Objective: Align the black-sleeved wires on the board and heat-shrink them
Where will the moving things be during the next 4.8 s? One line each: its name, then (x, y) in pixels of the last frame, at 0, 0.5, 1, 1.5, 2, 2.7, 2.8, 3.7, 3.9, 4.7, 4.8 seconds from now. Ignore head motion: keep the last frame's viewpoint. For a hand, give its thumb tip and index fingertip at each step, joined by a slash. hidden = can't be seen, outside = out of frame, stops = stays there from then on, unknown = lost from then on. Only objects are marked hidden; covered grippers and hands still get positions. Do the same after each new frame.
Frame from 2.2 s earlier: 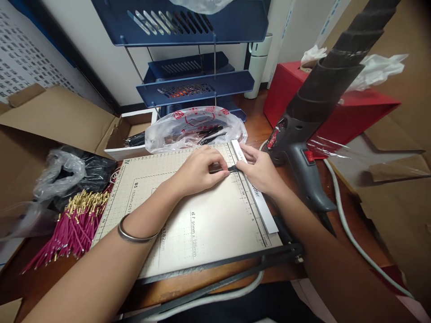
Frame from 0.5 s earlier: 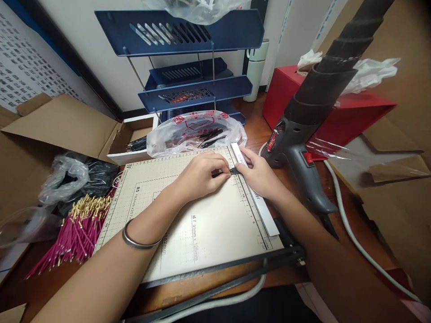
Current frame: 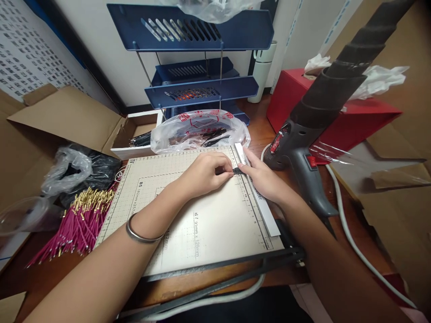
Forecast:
left hand: (232, 172)/(230, 178) (232, 172)/(230, 178) (233, 173)/(230, 178) (224, 172)/(223, 171) (226, 172)/(224, 171) (245, 206)/(232, 175) (244, 204)/(232, 175) (231, 199)/(233, 177) (226, 195)/(228, 170) (223, 195)/(222, 172) (222, 196)/(222, 171)
right hand: (236, 162)/(235, 143) (235, 163)/(236, 143) (235, 162)/(239, 144) (235, 162)/(239, 144) (235, 162)/(239, 145) (235, 162)/(239, 146) (235, 159)/(238, 143) (204, 197)/(223, 163) (204, 199)/(223, 163) (203, 201)/(222, 168) (203, 202)/(221, 167)

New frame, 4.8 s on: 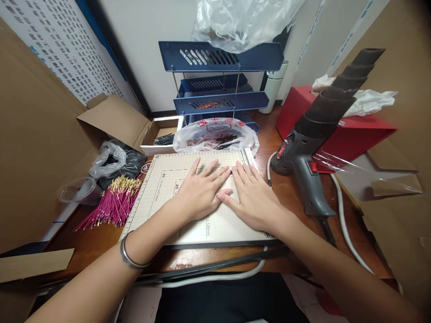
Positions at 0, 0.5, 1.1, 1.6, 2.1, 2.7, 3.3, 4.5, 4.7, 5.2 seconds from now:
left hand: (231, 190)/(232, 170) (226, 162)/(228, 163) (223, 167)/(226, 169) (215, 172)/(223, 166) (217, 171)/(226, 157) (217, 171)/(227, 156) (218, 169)/(226, 156) (218, 172)/(227, 157) stops

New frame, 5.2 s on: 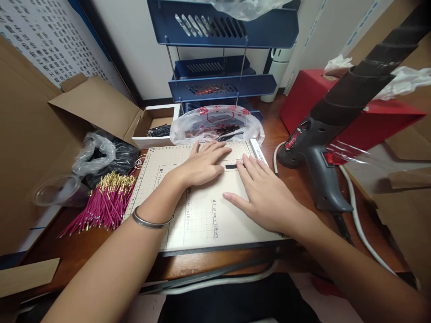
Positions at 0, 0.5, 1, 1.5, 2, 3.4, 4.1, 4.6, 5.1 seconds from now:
bunch of black-sleeved wires: (230, 167) (230, 167) (230, 167) (230, 167) (243, 165) (233, 169) (233, 169) (234, 169) (238, 167)
left hand: (222, 168)/(230, 149) (222, 162)/(230, 149) (243, 184)/(240, 165) (257, 188)/(249, 164) (253, 185)/(247, 165) (238, 153)/(240, 156) (238, 152)/(239, 155) (240, 153)/(239, 155) (243, 161)/(241, 165)
right hand: (221, 194)/(236, 163) (221, 194)/(237, 162) (248, 186)/(251, 147) (314, 162)/(319, 144) (247, 150)/(249, 137) (250, 148)/(247, 133) (249, 150)/(246, 133) (251, 151)/(249, 132) (252, 153)/(248, 134)

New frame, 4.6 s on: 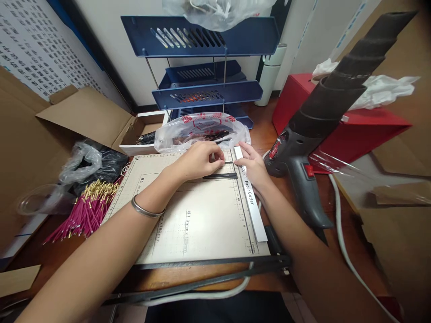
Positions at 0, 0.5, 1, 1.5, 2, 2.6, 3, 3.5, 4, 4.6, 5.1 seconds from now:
bunch of black-sleeved wires: (222, 176) (226, 175) (226, 173) (226, 173) (226, 173) (226, 173) (227, 172) (229, 174) (227, 170) stops
left hand: (222, 162)/(222, 164) (224, 171)/(223, 175) (221, 165)/(219, 169) (222, 166)/(220, 168) (222, 165)/(221, 168) (222, 165)/(222, 168) (223, 165)/(222, 168) (224, 173)/(223, 177) (221, 169)/(220, 172) stops

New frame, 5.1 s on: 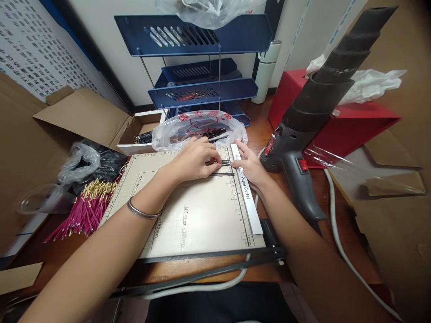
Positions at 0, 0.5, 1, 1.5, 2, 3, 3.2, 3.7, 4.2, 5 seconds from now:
left hand: (220, 165)/(218, 168) (223, 171)/(221, 174) (222, 171)/(221, 174) (219, 167)/(218, 171) (220, 167)/(218, 171) (221, 173)/(219, 176) (220, 171)/(217, 174) (221, 171)/(218, 174) (221, 171)/(219, 174) (221, 167)/(219, 170)

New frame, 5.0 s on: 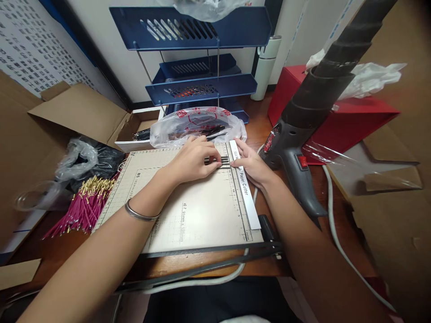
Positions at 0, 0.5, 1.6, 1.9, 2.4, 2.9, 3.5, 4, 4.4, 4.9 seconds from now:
bunch of black-sleeved wires: (223, 161) (223, 161) (222, 162) (222, 162) (222, 162) (222, 162) (221, 163) (219, 163) (217, 163) (214, 164)
left hand: (220, 164)/(218, 167) (220, 164)/(217, 167) (219, 161)/(217, 165) (218, 161)/(216, 165) (218, 158)/(216, 161) (219, 158)/(217, 162) (219, 156)/(217, 159) (218, 155)/(216, 157) (218, 153)/(216, 156) (208, 142)/(207, 148)
right hand: (230, 164)/(226, 138) (229, 164)/(225, 137) (227, 162)/(226, 138) (227, 161)/(226, 138) (227, 159)/(227, 138) (227, 159)/(227, 137) (227, 157)/(228, 135) (226, 155)/(229, 136) (226, 155)/(227, 135) (289, 179)/(297, 153)

